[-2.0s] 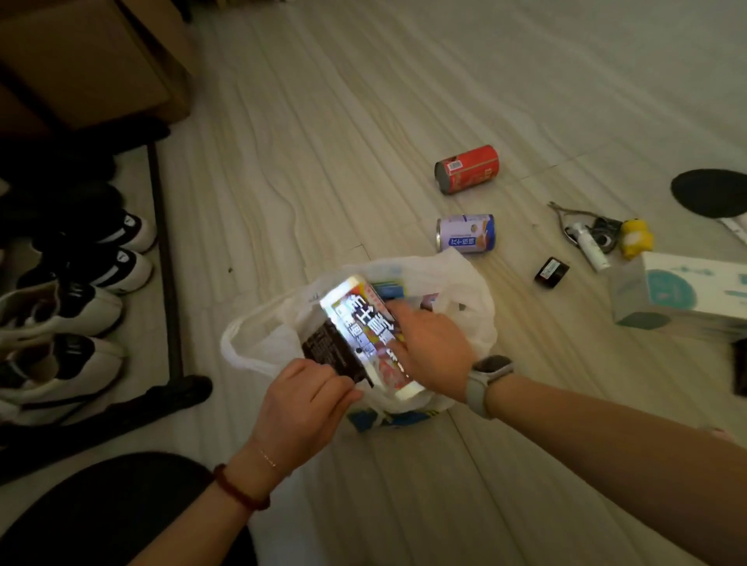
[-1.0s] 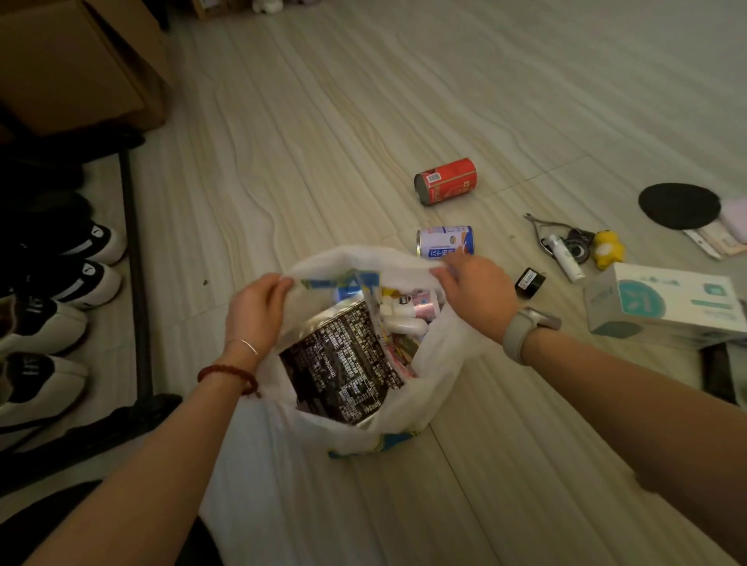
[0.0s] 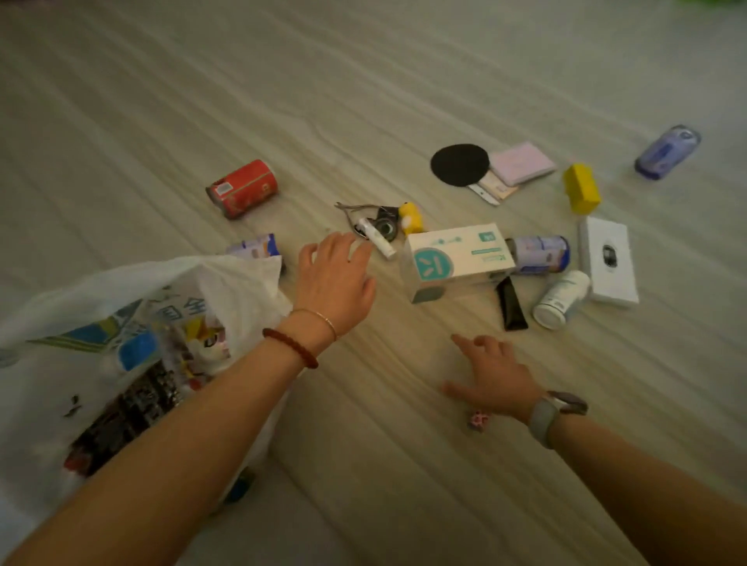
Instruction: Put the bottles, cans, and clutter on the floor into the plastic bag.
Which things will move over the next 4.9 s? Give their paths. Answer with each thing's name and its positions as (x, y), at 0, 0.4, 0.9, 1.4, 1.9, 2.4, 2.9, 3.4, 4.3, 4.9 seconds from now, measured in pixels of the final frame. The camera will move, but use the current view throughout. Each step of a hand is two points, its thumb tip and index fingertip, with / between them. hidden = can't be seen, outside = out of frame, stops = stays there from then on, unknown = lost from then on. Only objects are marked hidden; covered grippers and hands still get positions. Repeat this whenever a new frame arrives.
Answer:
white plastic bag: (128, 379) (128, 379) (128, 379) (128, 379) (128, 379) (128, 379) (128, 379) (128, 379) (183, 419) (169, 389)
small black jar: (339, 284) (346, 282) (336, 297) (133, 382) (115, 389) (97, 397) (78, 405) (78, 405) hidden hidden
pink patterned tube: (480, 418) (456, 396) (430, 341) (182, 310) hidden hidden hidden hidden hidden hidden
purple drink can: (253, 250) (253, 250) (253, 250) (253, 250) (253, 250) (268, 246) (280, 258) (211, 211) (40, 396) (40, 396)
white and teal box: (459, 260) (459, 260) (459, 260) (459, 260) (459, 260) (458, 260) (438, 291) (370, 296) (132, 365) (114, 372)
left hand: (371, 274)/(365, 243) (350, 286)/(352, 262) (344, 313)/(335, 264) (129, 394)/(95, 358) (111, 333)/(122, 304) (288, 247)/(267, 203) (297, 269)/(274, 242) (240, 232)/(193, 168) (4, 395)/outside outside
right hand: (439, 385)/(453, 335) (442, 399)/(452, 371) (425, 306)/(412, 331) (185, 329)/(190, 291) (195, 345)/(182, 316) (411, 285)/(418, 217) (384, 297)/(411, 239) (330, 298)/(376, 228) (44, 452)/(30, 311) (125, 339)/(82, 322)

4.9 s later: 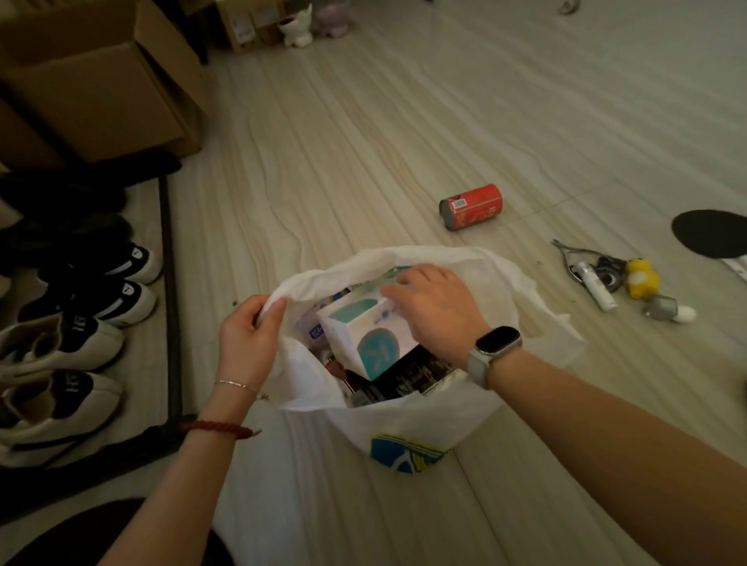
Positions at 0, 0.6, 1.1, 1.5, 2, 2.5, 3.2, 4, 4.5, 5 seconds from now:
white plastic bag: (403, 356) (349, 328) stops
slim white spray bottle: (595, 286) (595, 286) (595, 286) (595, 282) (648, 294) (470, 314) hidden hidden hidden hidden
black cosmetic tube: outside outside outside (712, 391) (697, 384) (546, 313) (467, 353) stops
small glass bottle with white cap: (669, 309) (669, 309) (669, 309) (669, 309) (669, 309) (669, 309) (669, 309) (682, 314) (687, 345) (479, 332)
white pill bottle: outside outside outside outside outside outside outside outside outside (577, 321)
left hand: (280, 298)/(286, 308) (444, 280)/(420, 247) (638, 348)/(639, 312) (612, 290)/(574, 286) (640, 307)/(628, 298) (467, 320)/(456, 321) (476, 334)/(467, 321) (671, 321)/(686, 290) (697, 362)/(697, 337) (503, 342)/(476, 329)
right hand: (406, 305)/(380, 283) (513, 317)/(495, 293) outside (726, 405)/(736, 383) (709, 389)/(714, 374) (565, 314)/(563, 288) (536, 351)/(508, 332) outside outside (572, 341)/(584, 319)

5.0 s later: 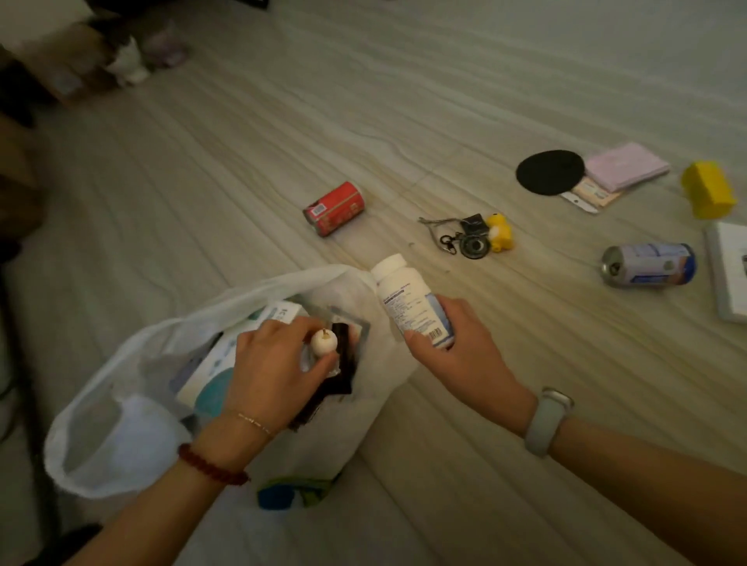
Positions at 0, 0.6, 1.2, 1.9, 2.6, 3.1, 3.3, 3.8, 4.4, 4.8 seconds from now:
white plastic bag: (239, 385) (239, 385) (283, 374) (276, 377) stops
small glass bottle with white cap: (322, 345) (313, 398) stops
white pill bottle: (412, 303) (327, 313) (339, 313) stops
metal nail nippers: (434, 226) (434, 226) (434, 226) (434, 226) (433, 230) (437, 220) (432, 179) (341, 304) (394, 371) (425, 410)
yellow toy figure: (500, 232) (500, 232) (500, 232) (500, 232) (498, 231) (506, 244) (494, 242) (391, 282) (341, 329) (405, 369)
left hand: (337, 350)/(325, 341) (308, 392)/(276, 343) (299, 363)/(276, 338) (373, 228)/(361, 209) (437, 253)/(443, 235) (448, 233)/(446, 231) (450, 192)/(444, 193) (336, 329)/(341, 328) (314, 412)/(314, 401) (335, 376)/(330, 358)
right hand: (405, 327)/(413, 300) (336, 329)/(334, 300) (390, 250)/(394, 255) (480, 235)/(465, 215) (489, 228)/(516, 230) (498, 244)/(510, 247) (487, 244)/(496, 239) (379, 307)/(391, 279) (331, 343)/(342, 307) (375, 335)/(362, 316)

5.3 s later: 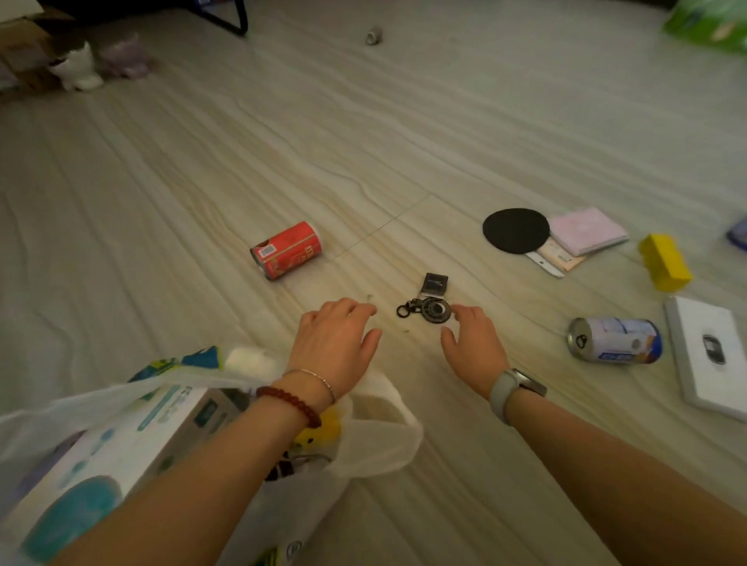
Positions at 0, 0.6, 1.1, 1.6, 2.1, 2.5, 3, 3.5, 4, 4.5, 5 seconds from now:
white plastic bag: (198, 461) (198, 461) (198, 461) (198, 461) (209, 447) (216, 445) (191, 457) (189, 462) (191, 466) (192, 465) (182, 467)
black cosmetic tube: (269, 461) (269, 461) (269, 461) (269, 461) (269, 461) (269, 461) (269, 461) (400, 406) (419, 446) (415, 316) (406, 306)
small glass bottle with white cap: outside outside outside outside outside outside (266, 492) hidden hidden hidden hidden
black round keychain with tag: (433, 307) (440, 335) (480, 379) (409, 418) (238, 518) (238, 518) (238, 518) (238, 518) (238, 518) (238, 518) hidden
left hand: (382, 319)/(379, 295) (391, 362)/(372, 319) (403, 365)/(398, 341) (290, 483)/(293, 456) outside outside outside outside outside outside outside
right hand: (445, 326)/(450, 303) (434, 354)/(437, 340) (470, 382)/(469, 359) (399, 398)/(391, 390) (284, 434)/(278, 420) outside/(283, 545) (220, 531)/(245, 448) (390, 423)/(379, 381) (380, 484)/(396, 456) (358, 336)/(372, 360) (343, 349)/(356, 354)

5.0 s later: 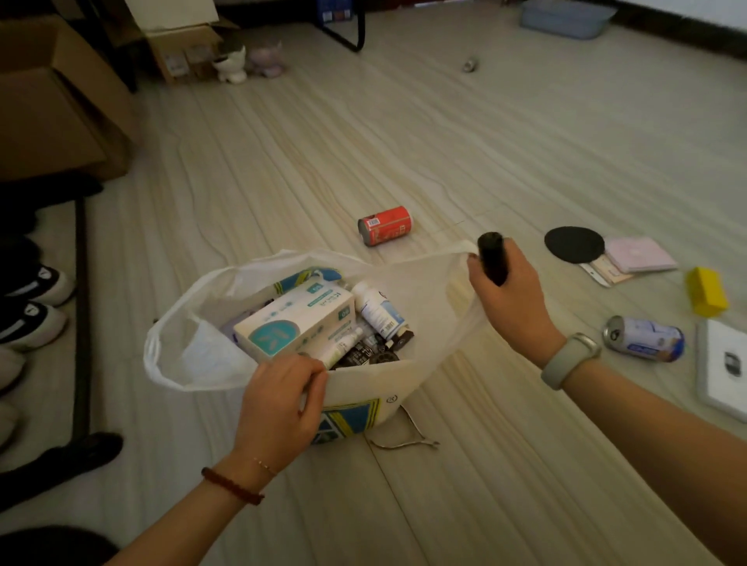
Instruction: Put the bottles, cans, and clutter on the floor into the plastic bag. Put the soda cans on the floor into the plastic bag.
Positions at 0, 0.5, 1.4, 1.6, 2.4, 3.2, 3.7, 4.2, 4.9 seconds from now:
white plastic bag: (321, 338) (318, 335) (326, 337) (324, 332) (313, 363) stops
black cosmetic tube: (493, 258) (358, 334) (374, 346) stops
metal nail nippers: (413, 438) (413, 438) (429, 462) (409, 360) hidden hidden hidden hidden hidden
left hand: (326, 372)/(324, 373) (331, 381)/(327, 381) (323, 375)/(318, 375) (334, 374)/(327, 377) (408, 222)/(404, 193) unknown
right hand: (466, 259)/(473, 263) (347, 340)/(354, 309) (441, 454)/(439, 461) (424, 362)/(419, 365) (490, 220)/(462, 221) unknown

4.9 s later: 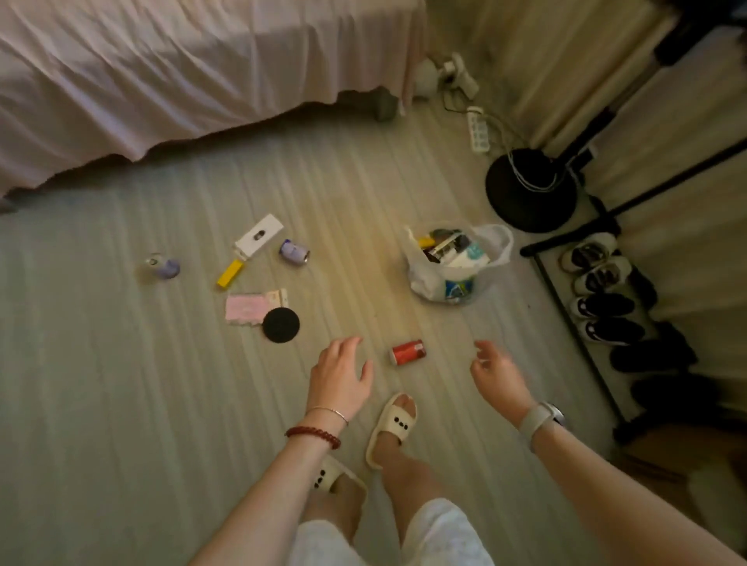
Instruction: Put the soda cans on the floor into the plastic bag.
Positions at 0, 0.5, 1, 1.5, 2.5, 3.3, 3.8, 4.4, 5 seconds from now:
white plastic bag: (453, 264) (453, 264) (453, 264) (453, 264) (443, 262) (412, 276) (409, 279) (404, 282) (400, 293)
red can: (407, 352) (403, 353) (424, 311) (444, 248) (420, 255) (420, 255) (378, 272) (403, 268) (390, 272)
left hand: (370, 356)/(359, 330) (383, 328)/(382, 312) (383, 322)/(388, 303) (418, 268)/(420, 255) (403, 279)/(399, 278) (366, 285)/(366, 286) (363, 285)/(364, 285) (352, 256)/(356, 256) (356, 278)/(356, 277)
right hand: (474, 362)/(474, 344) (409, 361)/(406, 340) (411, 319)/(425, 300) (433, 249)/(458, 237) (423, 268)/(424, 259) (392, 298)/(394, 299) (382, 279)/(376, 257) (402, 278)/(402, 256) (391, 275)/(391, 261)

